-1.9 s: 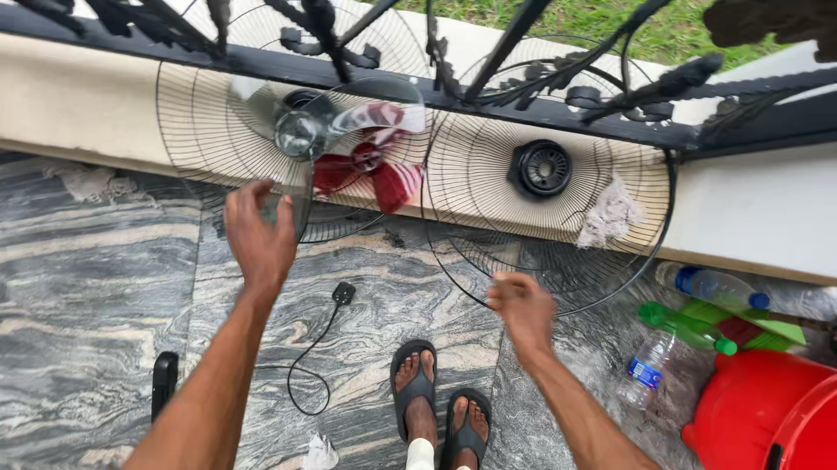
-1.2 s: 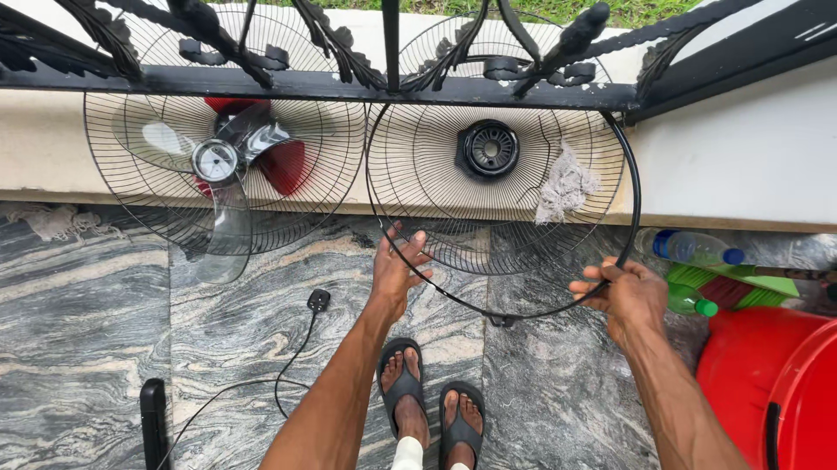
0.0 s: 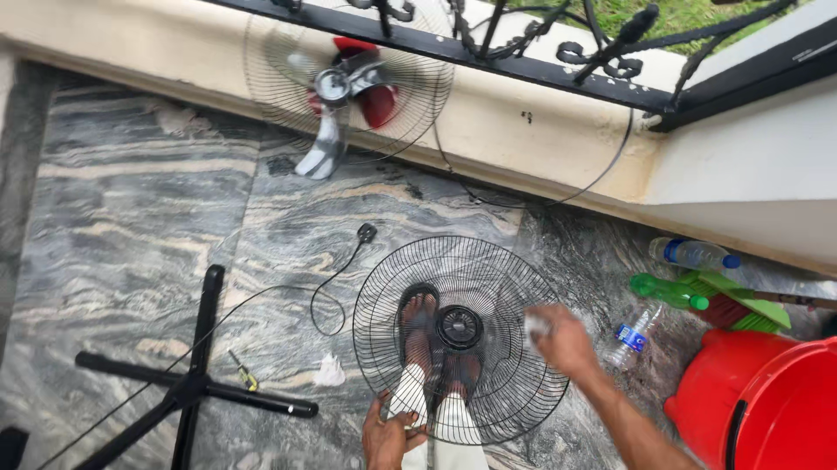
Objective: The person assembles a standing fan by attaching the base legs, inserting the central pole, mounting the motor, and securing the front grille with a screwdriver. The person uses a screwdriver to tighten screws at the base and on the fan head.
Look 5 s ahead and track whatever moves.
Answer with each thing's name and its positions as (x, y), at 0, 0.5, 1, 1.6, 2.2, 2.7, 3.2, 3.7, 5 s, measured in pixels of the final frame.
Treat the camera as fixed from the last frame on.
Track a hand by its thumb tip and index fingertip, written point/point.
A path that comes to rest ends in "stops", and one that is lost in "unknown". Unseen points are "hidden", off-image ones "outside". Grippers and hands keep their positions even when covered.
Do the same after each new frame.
black rear fan grille with hub: (459, 330) (393, 464) outside hidden hidden hidden hidden hidden hidden
black fan motor on stand: (190, 388) (190, 388) (190, 388) (190, 388) (190, 388) hidden hidden hidden outside
crumpled pale cleaning rag: (536, 326) (487, 297) (472, 187) stops
left hand: (407, 415)/(387, 392) outside outside unknown
right hand: (531, 333)/(535, 303) outside/(416, 404) outside unknown

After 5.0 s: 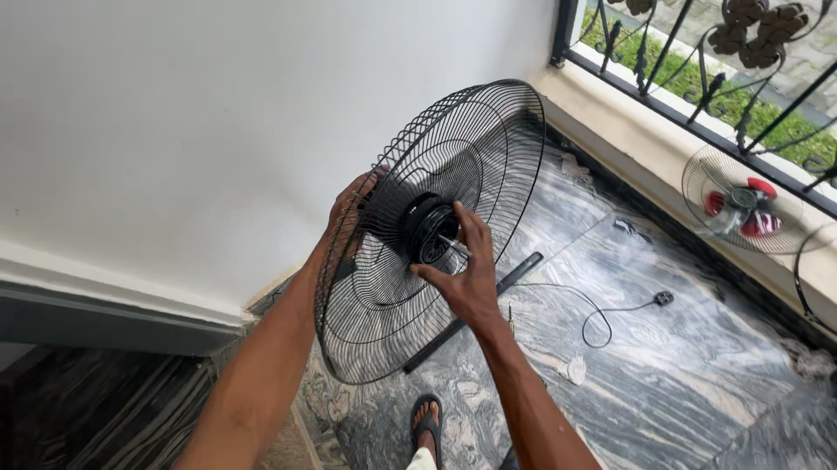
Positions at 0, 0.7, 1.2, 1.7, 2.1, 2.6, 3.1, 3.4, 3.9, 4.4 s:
black rear fan grille with hub: (430, 228) (433, 223) (447, 219) (471, 226) (480, 228) (475, 223) (496, 233) (494, 231) (488, 223) (504, 244)
black fan motor on stand: (390, 211) (401, 212) (401, 200) (412, 207) (416, 207) (416, 209) (418, 207) (418, 210) (419, 212) (419, 219)
left hand: (369, 182)/(385, 174) (377, 182)/(390, 174) (368, 160)/(382, 152) (364, 154)/(378, 147) (361, 153)/(374, 146) (363, 153)/(375, 145) (360, 150)/(375, 145) (360, 152)/(375, 147) (362, 154)/(374, 149) (362, 161)/(372, 154)
right hand: (412, 273)/(458, 203) (414, 265)/(455, 205) (417, 239)/(455, 191) (426, 246)/(469, 201) (432, 243)/(480, 208) (426, 247)/(470, 202) (450, 258)/(495, 210) (446, 258)/(484, 209) (440, 252)/(478, 209) (457, 271)/(499, 221)

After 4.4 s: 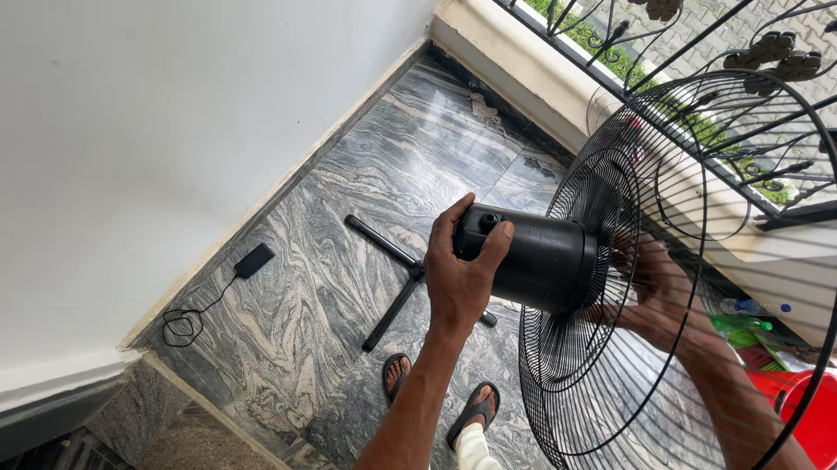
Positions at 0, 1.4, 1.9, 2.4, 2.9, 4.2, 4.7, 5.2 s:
black rear fan grille with hub: (647, 274) (581, 269) (579, 271) (560, 267) (530, 253) (582, 320) (567, 319) (565, 303)
black fan motor on stand: (527, 258) (504, 246) (503, 246) (492, 245) (475, 231) (488, 297) (469, 315) (467, 319)
left hand: (505, 229)/(471, 196) (496, 224)/(469, 197) (499, 229)/(472, 199) (491, 232)/(469, 202) (492, 207)/(492, 185) (423, 211)/(495, 209) (397, 247)/(478, 219) (401, 249)/(487, 227)
right hand: (597, 314)/(614, 240) (567, 299)/(576, 229) (568, 294)/(573, 234) (564, 301)/(572, 229) (548, 295)/(565, 237) (537, 327)/(563, 267) (519, 386)/(552, 319) unknown

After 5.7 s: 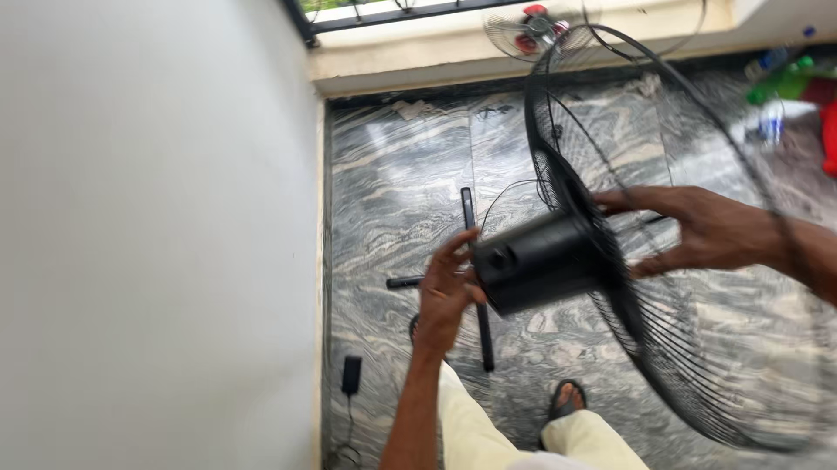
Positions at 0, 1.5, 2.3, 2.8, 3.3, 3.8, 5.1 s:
black fan motor on stand: (536, 261) hidden hidden hidden (615, 261) stops
left hand: (489, 294)/(468, 237) (580, 40)/(563, 52) outside outside (627, 43)/(620, 45) (630, 188)/(618, 193) (564, 231)/(563, 228)
right hand: (626, 280)/(590, 195) outside outside outside outside (619, 162)/(614, 162) unknown

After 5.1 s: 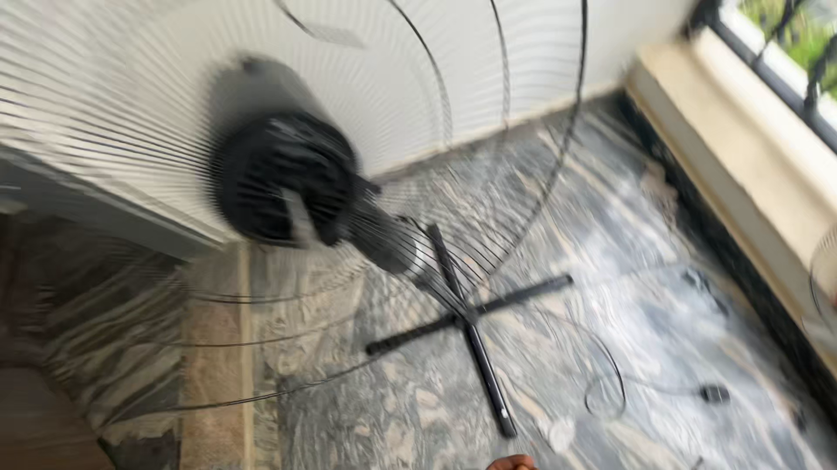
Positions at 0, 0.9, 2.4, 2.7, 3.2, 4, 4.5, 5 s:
yellow and black screwdriver: hidden (401, 82) (291, 5) (335, 42) (396, 253) (375, 162) (354, 35) (350, 31)
small silver screw: hidden (203, 195) (91, 29) (125, 52) stops
small silver screw: hidden hidden hidden hidden hidden (201, 212) (101, 63) outside
left hand: (530, 436)/(536, 434) (233, 138)/(270, 127) (266, 318)/(273, 298) (304, 338)/(314, 295) (284, 298)/(287, 244) (183, 205)/(213, 184) (92, 70)/(119, 55) outside

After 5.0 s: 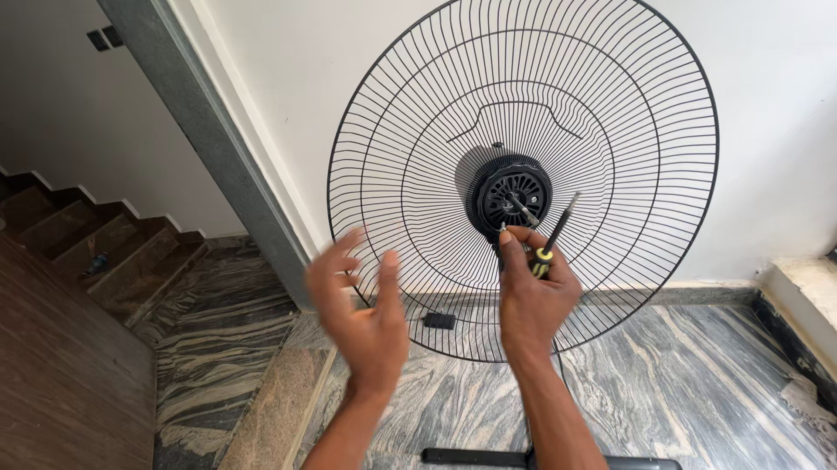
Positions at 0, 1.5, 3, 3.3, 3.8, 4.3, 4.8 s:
black rear fan grille with hub: (515, 189) (541, 241) (542, 316) stops
yellow and black screwdriver: (548, 248) (572, 356) (571, 438) (570, 436) (567, 435) (569, 435) (568, 426)
small silver screw: (502, 227) (517, 261) (520, 347) (522, 347) stops
left hand: (400, 256)/(367, 232) (418, 354)/(417, 328) (524, 376)/(534, 358) (528, 376)/(537, 357) (527, 375)/(533, 356) (494, 419)/(497, 396) (385, 403)/(352, 370)
right hand: (505, 235)/(509, 229) (548, 362)/(554, 358) (555, 445)/(569, 418) (556, 446)/(569, 417) (554, 443)/(567, 414) (560, 445)/(566, 414) (555, 437)/(568, 412)

